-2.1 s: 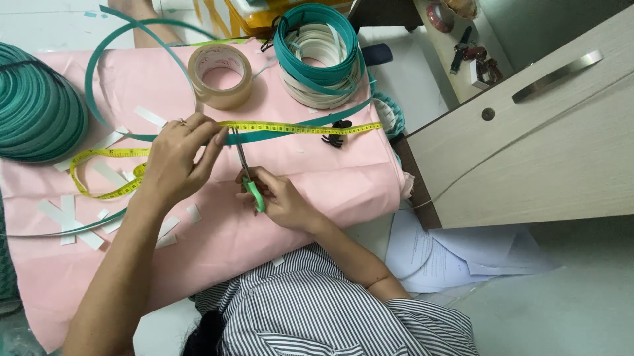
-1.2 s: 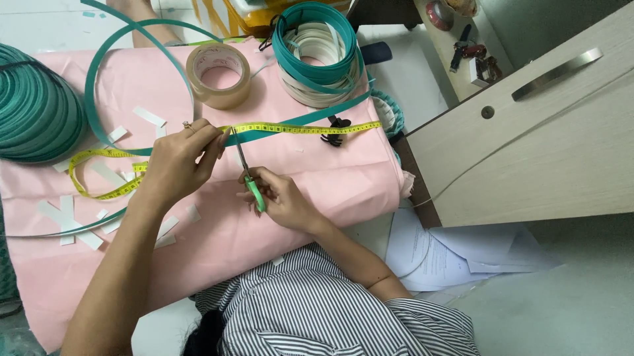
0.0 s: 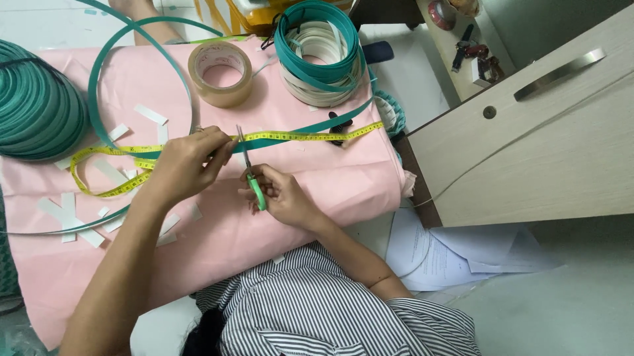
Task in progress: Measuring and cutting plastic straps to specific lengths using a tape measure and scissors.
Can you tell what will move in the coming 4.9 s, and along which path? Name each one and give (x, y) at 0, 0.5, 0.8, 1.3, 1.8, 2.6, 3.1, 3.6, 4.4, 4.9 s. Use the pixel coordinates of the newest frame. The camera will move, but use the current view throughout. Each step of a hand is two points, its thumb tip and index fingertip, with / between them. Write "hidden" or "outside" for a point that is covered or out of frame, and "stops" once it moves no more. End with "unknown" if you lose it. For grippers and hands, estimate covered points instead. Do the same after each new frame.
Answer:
green-handled scissors: (250, 173) (263, 161) (262, 161) (257, 163) (256, 164) (237, 218) (257, 189) stops
yellow tape measure: (232, 139) (224, 153) (222, 162) stops
teal plastic strap piece: (93, 79) (101, 80) (93, 86) (91, 87) outside (164, 140) (163, 137) (165, 135) (179, 135) (179, 135)
long teal plastic strap: (305, 131) (313, 85) (313, 85) (313, 85) (313, 85) (313, 85) (313, 85) (313, 113) (309, 151) (269, 118)
left hand: (230, 142)/(226, 157) (243, 157)/(248, 147) (199, 131)/(197, 83) (97, 122)/(89, 109) (40, 104)/(51, 89) (125, 154)/(121, 146) (126, 156)/(123, 150) (141, 159)/(137, 153) (271, 163)/(287, 138) (186, 101)/(178, 99)
right hand: (243, 195)/(243, 175) (259, 180)/(257, 160) (253, 181)/(254, 161) (249, 183)/(250, 162) (254, 187)/(252, 164) (268, 218)/(239, 188) (286, 198)/(269, 196) (304, 112)/(312, 104) (328, 147)/(330, 144) (373, 118)/(378, 127)

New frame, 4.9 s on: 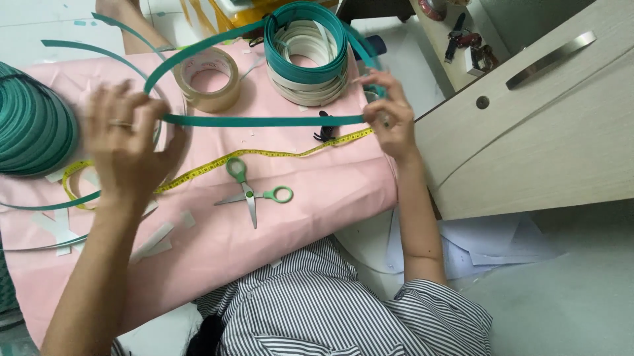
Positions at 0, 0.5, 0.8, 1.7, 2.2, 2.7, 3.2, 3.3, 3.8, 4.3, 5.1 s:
yellow tape measure: (213, 164) (213, 164) (213, 164) (213, 162) (278, 111) (249, 133) (206, 123) (211, 110) (276, 80) (255, 106) (227, 100)
long teal plastic strap: (253, 122) (212, 158) (220, 148) (238, 120) (225, 153) (249, 144) (193, 113) (216, 115) (217, 107) (212, 125) (220, 106)
left hand: (169, 110)/(160, 109) (85, 211)/(28, 189) (161, 177)/(148, 177) (207, 171)/(224, 143) (189, 179)/(182, 166) (218, 149)/(219, 141) (189, 135)/(193, 131) (181, 138)/(176, 116) (186, 133)/(178, 110) (202, 133)/(205, 98) (199, 118)/(202, 96)
right hand: (359, 116)/(364, 124) (396, 95)/(397, 103) (375, 153)/(370, 158) (229, 156)/(226, 149) (476, 14)/(487, 0) (316, 102)/(312, 71) (213, 115)/(217, 106) (230, 101)/(231, 96) (276, 61)/(278, 67) (229, 105)/(241, 104) (238, 95)/(251, 96)

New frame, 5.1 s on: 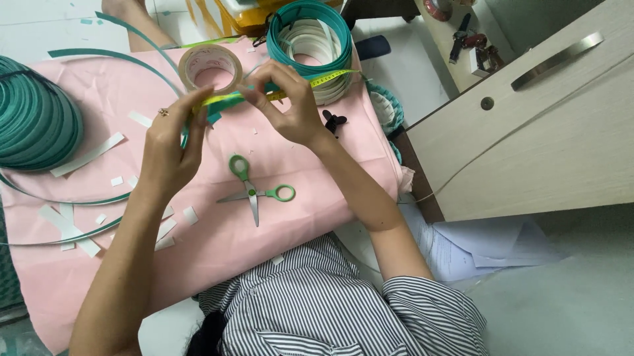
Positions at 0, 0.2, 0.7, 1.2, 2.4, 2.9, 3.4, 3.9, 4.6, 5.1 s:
yellow tape measure: (233, 97) (239, 99) (240, 124) (285, 95) (243, 122) (220, 117) (217, 115) (217, 111) (214, 96) (214, 97)
long teal plastic strap: (226, 104) (227, 99) (217, 132) (218, 103) (216, 123) (210, 112) (209, 112) (207, 107) (200, 92) (199, 92)
left hand: (204, 115)/(207, 93) (205, 113)/(207, 107) (206, 125)/(203, 131) (177, 113)/(164, 107) (199, 114)/(190, 99) (179, 106)/(163, 110) (178, 108)/(160, 111) (154, 98)/(137, 104) (89, 82)/(73, 89) (89, 83)/(73, 87)
right hand: (244, 93)/(257, 94) (249, 88)/(264, 91) (225, 134)/(215, 121) (253, 87)/(255, 86) (225, 128)/(236, 124) (230, 123)/(227, 110) (230, 123)/(224, 108) (234, 119)/(224, 103) (245, 100)/(240, 89) (245, 102)/(239, 91)

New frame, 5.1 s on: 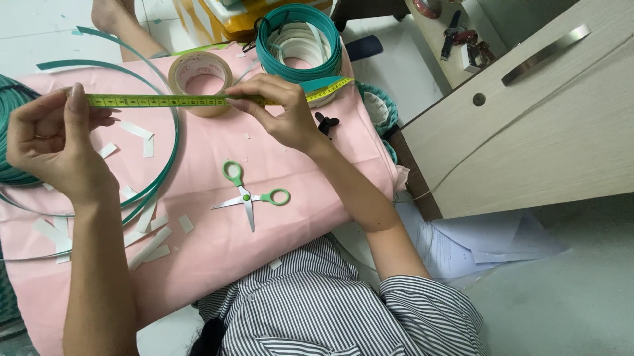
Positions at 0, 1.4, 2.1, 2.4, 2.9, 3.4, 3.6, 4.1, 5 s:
yellow tape measure: (203, 101) (203, 101) (208, 126) (233, 125) (208, 130) (204, 128) (203, 126) stops
long teal plastic strap: (188, 96) (188, 105) (200, 125) (228, 125) (215, 126) (209, 122) (208, 121) (209, 122) (203, 118)
left hand: (78, 90)/(62, 95) (56, 88)/(46, 91) (198, 123)/(186, 102) (210, 123)/(202, 129) (184, 126)/(180, 134) (169, 121)/(167, 132) (169, 121)/(169, 133) (162, 120)/(161, 133) (156, 119)/(158, 134)
right hand: (235, 104)/(228, 94) (243, 104)/(242, 97) (223, 123)/(219, 122) (217, 130)/(214, 130) (219, 137)/(212, 123) (225, 132)/(224, 120) (227, 127)/(224, 120) (236, 132)/(241, 123) (243, 115)/(242, 114)

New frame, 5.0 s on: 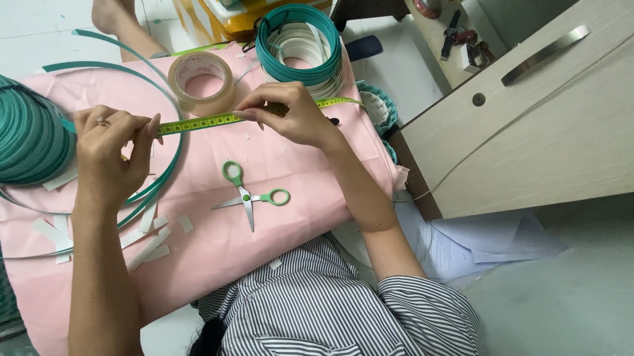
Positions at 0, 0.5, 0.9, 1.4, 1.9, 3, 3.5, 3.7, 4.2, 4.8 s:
long teal plastic strap: (203, 118) (204, 118) (204, 119) (204, 119) (204, 119) (204, 131) (194, 122) (194, 122) (193, 122) (212, 133)
left hand: (155, 119)/(158, 134) (153, 116)/(153, 131) (155, 117)/(153, 133) (155, 116)/(152, 133) (152, 116)/(151, 132) (173, 128)/(174, 140) (127, 116)/(122, 140) (126, 116)/(121, 140) (127, 114)/(124, 129) (211, 131)/(204, 119)
right hand: (243, 115)/(242, 114) (238, 116)/(244, 116) (240, 117)/(244, 117) (239, 118)/(243, 118) (238, 117)/(242, 116) (227, 135)/(220, 130) (233, 127)/(228, 120) (234, 126)/(229, 122) (235, 123)/(233, 121) (223, 128)/(216, 131)

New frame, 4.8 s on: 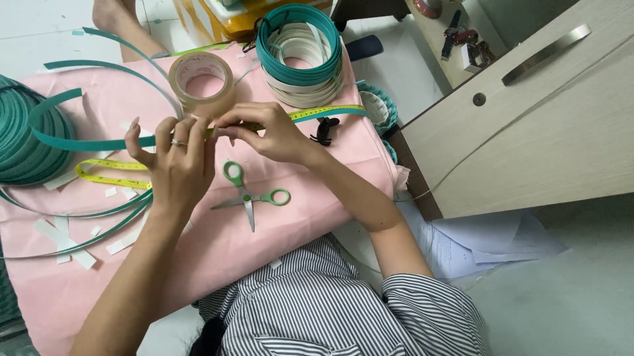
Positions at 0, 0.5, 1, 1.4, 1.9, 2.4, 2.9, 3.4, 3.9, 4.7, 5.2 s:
yellow tape measure: (212, 130) (207, 134) (202, 129) (193, 120) (193, 117) (193, 120) (213, 134) (205, 133) (203, 129) (198, 118) (197, 122)
long teal plastic strap: (212, 133) (207, 137) (202, 133) (198, 124) (197, 121) (198, 124) (213, 136) (205, 130) (203, 132) (217, 122) (202, 125)
left hand: (211, 130)/(204, 118) (195, 124)/(193, 136) (174, 120)/(169, 133) (126, 108)/(122, 133) (122, 104)/(117, 131) (124, 111)/(122, 117) (204, 131)/(203, 137) (184, 131)/(180, 142) (170, 124)/(167, 140) (138, 112)/(135, 135) (141, 117)/(138, 137)
right hand: (224, 127)/(216, 130) (224, 131)/(217, 131) (233, 128)/(225, 123) (245, 121)/(237, 113) (243, 116)/(238, 111) (241, 118)/(237, 116) (219, 134)/(212, 133) (231, 131)/(226, 128) (239, 124)/(235, 124) (246, 111)/(247, 111) (249, 117)/(247, 114)

